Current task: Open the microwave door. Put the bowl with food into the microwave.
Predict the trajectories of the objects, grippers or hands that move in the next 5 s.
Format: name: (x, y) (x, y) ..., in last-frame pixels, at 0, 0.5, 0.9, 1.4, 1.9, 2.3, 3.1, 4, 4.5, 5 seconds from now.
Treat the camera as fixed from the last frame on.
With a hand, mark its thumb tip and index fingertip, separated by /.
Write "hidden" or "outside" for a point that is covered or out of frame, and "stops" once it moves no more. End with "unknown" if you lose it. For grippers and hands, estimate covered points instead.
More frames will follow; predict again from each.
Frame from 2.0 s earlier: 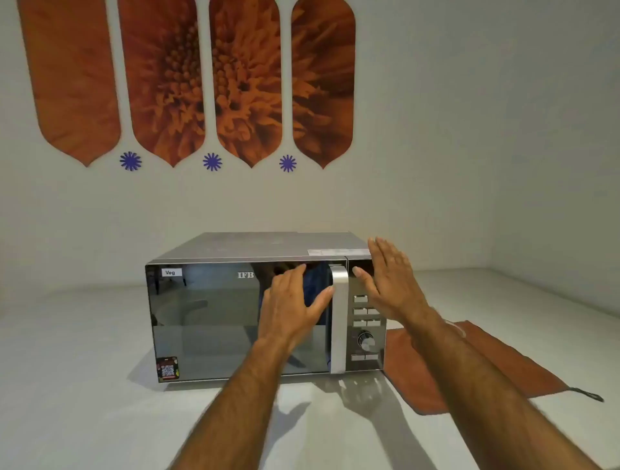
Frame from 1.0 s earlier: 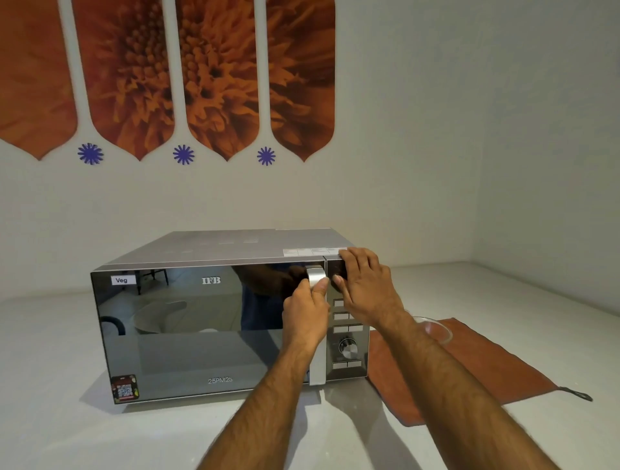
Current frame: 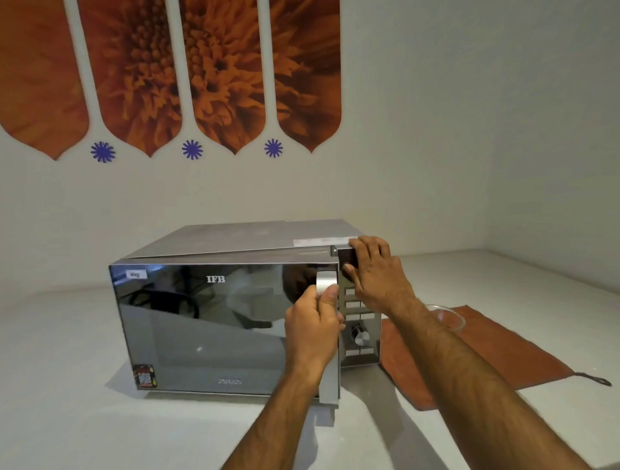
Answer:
mirrored microwave door: (229, 329) (208, 360) (175, 396) outside outside outside (42, 404) stops
left hand: (329, 286)/(338, 300) (335, 282)/(318, 265) (314, 297)/(288, 318) (221, 352)/(103, 390) (61, 364)/outside (31, 365)/outside (302, 336)/(282, 302) (443, 338)/(399, 313) (448, 310)/(410, 297) (427, 291)/(418, 302)
right hand: (345, 267)/(351, 241) (341, 267)/(352, 239) (340, 268)/(352, 240) (340, 268)/(353, 241) (341, 269)/(352, 243) (338, 268)/(353, 241) (400, 305)/(417, 282) (480, 305)/(481, 305) (473, 298)/(466, 301) (465, 301)/(449, 308)

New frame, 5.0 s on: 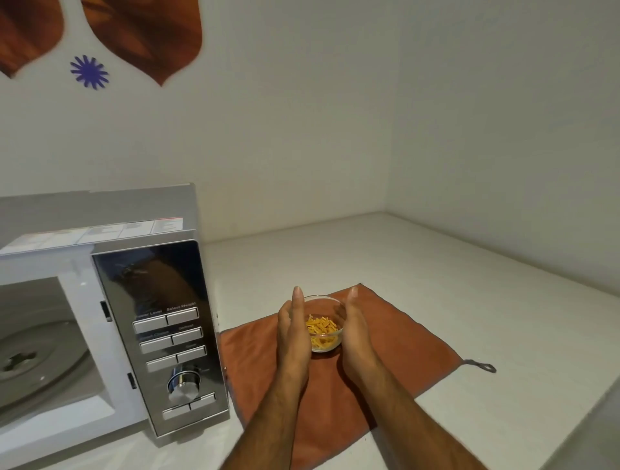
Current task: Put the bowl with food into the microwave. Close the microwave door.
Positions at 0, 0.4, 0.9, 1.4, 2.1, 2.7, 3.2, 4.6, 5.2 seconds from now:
glass bowl with yellow food: (323, 326) (326, 337) (301, 398) outside outside outside (5, 348) outside outside
left hand: (298, 289)/(298, 295) (295, 299)/(298, 298) (244, 360)/(264, 338) outside/(83, 460) outside outside outside outside unknown
right hand: (352, 290)/(337, 295) (357, 298)/(341, 304) (352, 339)/(324, 341) (210, 447)/(190, 430) outside (18, 299)/(25, 312) (35, 288)/(47, 296) outside/(7, 344) outside

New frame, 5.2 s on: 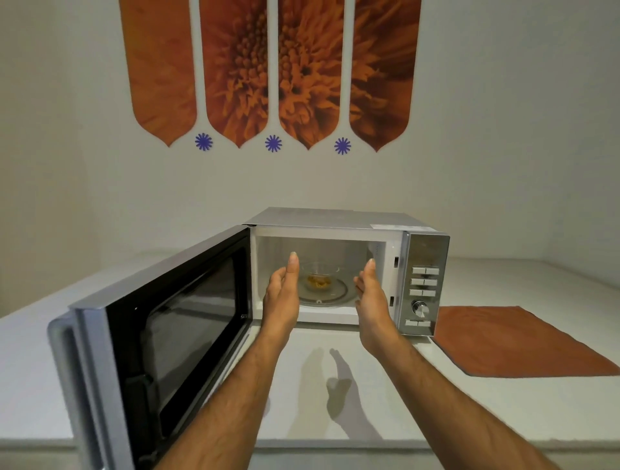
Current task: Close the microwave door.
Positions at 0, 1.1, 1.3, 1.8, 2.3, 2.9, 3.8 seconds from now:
mirrored microwave door: (184, 334) (196, 336) (195, 340) (257, 334) (302, 317) (306, 294) (304, 287)
left hand: (293, 256)/(293, 262) (133, 215)/(179, 251) (149, 215)/(192, 254) (250, 219)/(268, 254) (327, 225)/(330, 243) (356, 243)/(346, 234) (359, 242)/(347, 230)
right hand: (367, 260)/(360, 268) (121, 333)/(125, 275) (140, 327)/(138, 279) (309, 259)/(276, 272) (398, 227)/(372, 254) (370, 258)/(391, 235) (367, 259)/(391, 226)

